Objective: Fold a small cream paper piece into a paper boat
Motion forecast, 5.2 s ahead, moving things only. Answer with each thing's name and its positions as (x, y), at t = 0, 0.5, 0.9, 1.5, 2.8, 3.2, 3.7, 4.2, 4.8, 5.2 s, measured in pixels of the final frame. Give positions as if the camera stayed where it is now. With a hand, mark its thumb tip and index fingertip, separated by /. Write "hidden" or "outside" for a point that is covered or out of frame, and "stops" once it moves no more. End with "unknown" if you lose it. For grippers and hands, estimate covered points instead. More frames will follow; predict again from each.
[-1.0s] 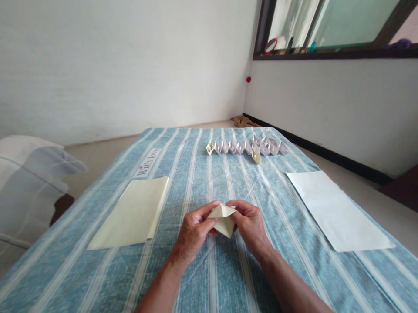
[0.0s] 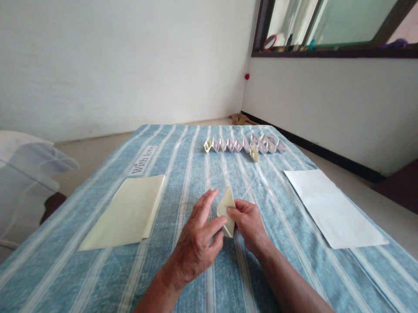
small folded cream paper: (226, 211) (220, 221) (219, 302) outside outside outside outside outside outside outside
left hand: (216, 226)/(228, 224) (217, 234)/(223, 243) (219, 300)/(221, 308) outside outside outside outside outside outside outside
right hand: (226, 210)/(225, 214) (224, 210)/(219, 208) (230, 291)/(222, 280) outside outside outside outside outside outside outside

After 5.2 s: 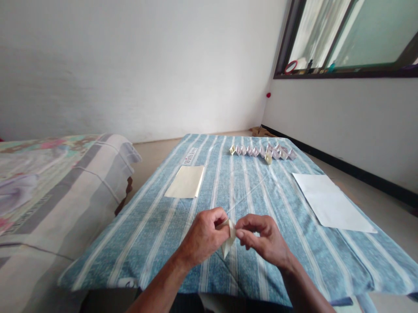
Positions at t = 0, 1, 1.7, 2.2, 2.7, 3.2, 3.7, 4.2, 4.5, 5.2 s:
small folded cream paper: (230, 237) (236, 244) (238, 248) (240, 249) (239, 249) (240, 251) stops
left hand: (227, 227)/(222, 233) (234, 238)/(231, 243) (237, 236)/(236, 243) (238, 231)/(239, 237) (240, 233)/(238, 241) (241, 235)/(239, 241) (238, 239)/(240, 245) (238, 238)/(240, 247) (238, 240)/(240, 246) (246, 240)/(240, 247)
right hand: (234, 232)/(237, 238) (238, 232)/(241, 237) (238, 232)/(242, 237) (240, 231)/(243, 238) (240, 231)/(243, 238) (240, 233)/(243, 239) (241, 232)/(244, 236) (241, 231)/(244, 239) (241, 232)/(245, 241) (241, 231)/(247, 236)

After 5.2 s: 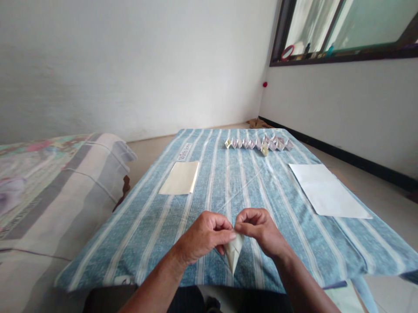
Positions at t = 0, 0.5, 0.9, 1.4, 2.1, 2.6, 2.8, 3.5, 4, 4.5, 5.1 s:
small folded cream paper: (234, 248) (234, 248) (234, 248) (233, 244) (231, 226) (221, 227) (224, 228) (221, 227) (220, 230) (222, 235) (223, 248)
left hand: (238, 235)/(233, 242) (239, 236)/(234, 244) (238, 235)/(233, 242) (237, 230)/(235, 232) (229, 236)/(227, 222) (234, 235)/(229, 226) (230, 234)/(227, 227) (221, 229)/(220, 223) (218, 233)/(217, 227) (217, 234)/(214, 227) (220, 241)/(219, 236)
right hand: (233, 226)/(239, 231) (235, 226)/(240, 233) (235, 222)/(240, 233) (236, 234)/(238, 234) (232, 221)/(236, 227) (221, 230)/(218, 228) (234, 228)/(233, 217) (243, 234)/(243, 230) (239, 239)/(241, 243) (243, 257)/(238, 228) (233, 258)/(230, 250)

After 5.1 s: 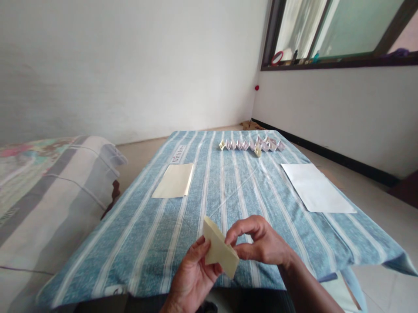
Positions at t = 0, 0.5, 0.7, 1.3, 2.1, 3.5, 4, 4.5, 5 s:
small folded cream paper: (219, 249) (219, 252) (217, 251) (218, 272) (220, 265) (227, 254) (225, 255) (225, 251) (225, 247)
left hand: (215, 242)/(214, 237) (210, 236)/(215, 235) (208, 253)/(211, 235) (220, 266)/(218, 269) (222, 254)/(219, 256) (222, 257)/(213, 261) (218, 258)/(211, 260) (221, 254)/(211, 258) (220, 253)/(214, 258)
right hand: (229, 258)/(226, 250) (228, 269)/(227, 260) (225, 266)/(224, 260) (219, 267)/(220, 260) (219, 264)/(221, 252) (224, 246)/(231, 246) (222, 249)/(230, 250) (227, 243)/(229, 248) (228, 241)/(237, 249)

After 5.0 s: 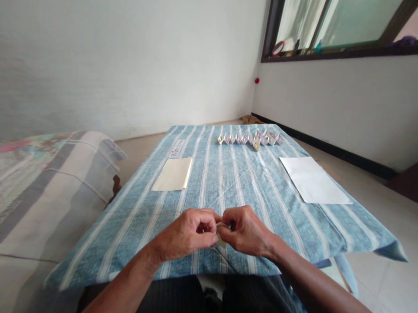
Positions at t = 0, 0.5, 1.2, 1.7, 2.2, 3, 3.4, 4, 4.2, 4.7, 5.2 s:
small folded cream paper: (221, 235) (219, 232) (221, 227) (222, 237) (221, 245) (222, 250) (222, 252) (223, 259) stops
left hand: (216, 240)/(210, 245) (216, 239)/(209, 243) (221, 245)/(215, 246) (223, 231)/(222, 226) (224, 229)/(222, 233) (226, 232)/(223, 239) (228, 232)/(222, 243) (231, 235)/(223, 248) (230, 236)/(222, 250) (228, 242)/(221, 252) (227, 247)/(218, 254)
right hand: (224, 230)/(232, 237) (227, 228)/(232, 235) (226, 229)/(230, 236) (227, 230)/(228, 236) (226, 235)/(225, 241) (220, 240)/(229, 248) (221, 243)/(229, 249) (224, 248)/(228, 253) (225, 249)/(229, 253) stops

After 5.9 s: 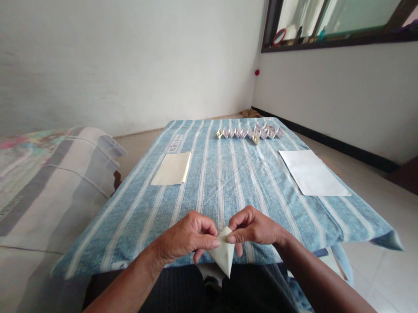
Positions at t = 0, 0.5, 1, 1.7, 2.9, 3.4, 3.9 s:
small folded cream paper: (223, 250) (226, 249) (225, 242) (218, 239) (203, 250) (209, 253) (213, 255)
left hand: (221, 244)/(214, 248) (219, 246)/(213, 251) (221, 238)/(217, 244) (218, 230)/(215, 237) (201, 239)/(197, 245) (209, 249)/(205, 259) (213, 254)/(206, 267)
right hand: (228, 243)/(228, 245) (230, 239)/(230, 242) (229, 232)/(229, 237) (215, 227)/(217, 225) (214, 229)/(215, 229) (211, 236)/(214, 236) (214, 236)/(216, 234)

